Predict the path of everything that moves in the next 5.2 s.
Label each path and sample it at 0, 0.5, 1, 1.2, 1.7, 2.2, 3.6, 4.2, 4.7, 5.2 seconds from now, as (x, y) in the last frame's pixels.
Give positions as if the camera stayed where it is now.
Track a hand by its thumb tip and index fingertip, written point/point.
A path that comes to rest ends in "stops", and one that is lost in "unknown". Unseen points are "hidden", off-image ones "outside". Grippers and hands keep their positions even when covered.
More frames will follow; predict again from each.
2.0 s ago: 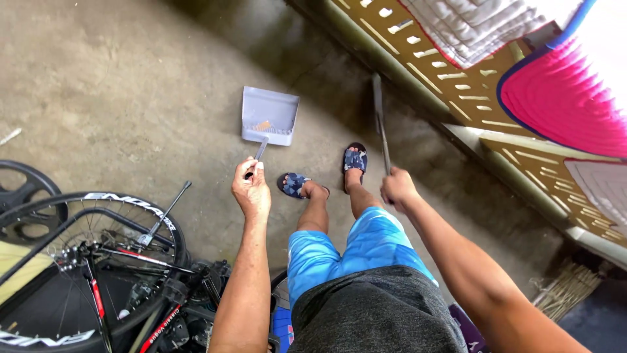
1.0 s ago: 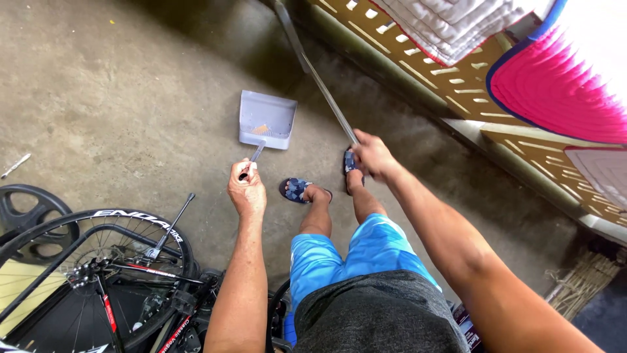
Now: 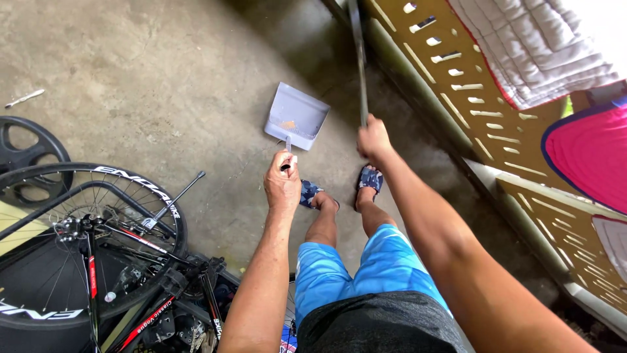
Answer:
gray long-handled dustpan: (295, 120) (285, 122) (256, 136) (243, 139) (201, 148) (174, 140) (158, 153) (162, 188) (155, 207) (149, 195)
gray broom with metal handle: (361, 57) (361, 91) (314, 69) (349, 107) (273, 59) (206, 19) (239, 76) (192, 105) (144, 139) (135, 183)
left hand: (294, 158)/(289, 153) (289, 165)/(283, 163) (263, 192)/(257, 188) (252, 187)/(247, 185) (220, 198)/(216, 197) (199, 202)/(196, 200) (201, 213)/(197, 215) (210, 238)/(207, 238) (207, 242)/(205, 244) (201, 210)/(198, 213)
right hand: (361, 130)/(358, 123) (376, 157)/(375, 156) (359, 139)/(355, 139) (362, 163)/(363, 164) (313, 110)/(314, 109) (253, 48)/(258, 50) (291, 26)/(282, 35) (237, 53)/(232, 55) (183, 98)/(180, 102) (162, 148)/(165, 150)

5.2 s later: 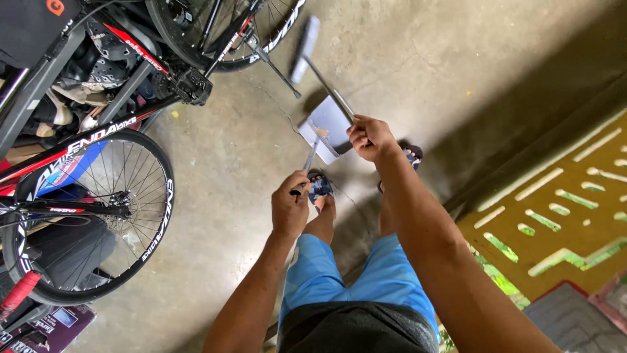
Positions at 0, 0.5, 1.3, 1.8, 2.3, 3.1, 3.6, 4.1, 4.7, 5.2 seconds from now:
gray long-handled dustpan: (326, 130) (344, 106) (383, 78) (403, 65) (427, 53) (410, 35) (376, 25) (388, 6) outside outside
gray broom with metal handle: (319, 76) (379, 41) (507, 66) (531, 92) (564, 82) (559, 5) outside outside outside outside
left hand: (309, 183)/(307, 179) (339, 160)/(337, 155) (388, 118)/(387, 114) (412, 95)/(414, 91) (441, 82)/(443, 78) (421, 59)/(421, 55) (383, 42)/(382, 40) (400, 21)/(398, 19) outside outside
right hand: (355, 119)/(348, 112) (397, 98)/(396, 87) (549, 120)/(537, 110) (590, 142)/(571, 132) (617, 146)/(598, 137) (564, 79)/(553, 77) (506, 24)/(496, 17) outside outside outside

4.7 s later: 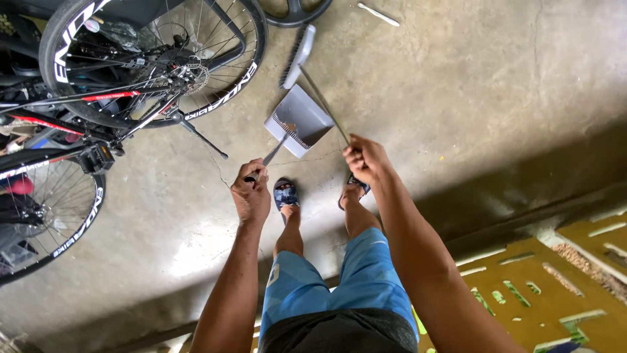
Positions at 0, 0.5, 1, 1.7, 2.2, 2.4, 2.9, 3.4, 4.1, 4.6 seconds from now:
gray long-handled dustpan: (297, 123) (300, 114) (307, 94) (345, 88) (349, 74) (347, 75) (336, 80) stops
gray broom with metal handle: (312, 85) (332, 70) (356, 37) (472, 48) (460, 69) (448, 63) (458, 58) (425, 47) (392, 59) (395, 48)
white toothbrush: (379, 15) (379, 15) (379, 15) (379, 15) (379, 15) (379, 15) (379, 15) (379, 15) (379, 63) (376, 56)
left hand: (265, 170)/(264, 168) (265, 160)/(265, 157) (280, 139)/(280, 138) (333, 115)/(333, 111) (338, 95)/(335, 88) (334, 92)/(328, 82) (340, 113)/(315, 101) (379, 94)/(376, 82) (379, 77)/(381, 67) (378, 73)/(374, 71)
right hand: (354, 139)/(347, 139) (368, 129)/(364, 120) (388, 91)/(388, 102) (484, 128)/(486, 113) (480, 155)/(478, 140) (461, 140)/(464, 124) (467, 142)/(474, 125) (430, 113)/(438, 93) (389, 86)/(386, 95) (392, 81)/(388, 88)

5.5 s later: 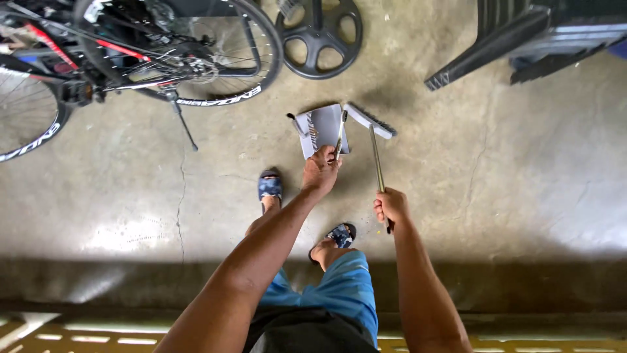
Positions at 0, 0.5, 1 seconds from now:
gray broom with metal handle: (375, 149) (341, 96) (265, 55)
white toothbrush: (341, 133) outside outside
left hand: (340, 159)/(334, 153) (293, 132)/(294, 116) (197, 83)/(197, 68)
right hand: (377, 194)/(377, 198) (368, 116)/(356, 125) (278, 56)/(264, 58)

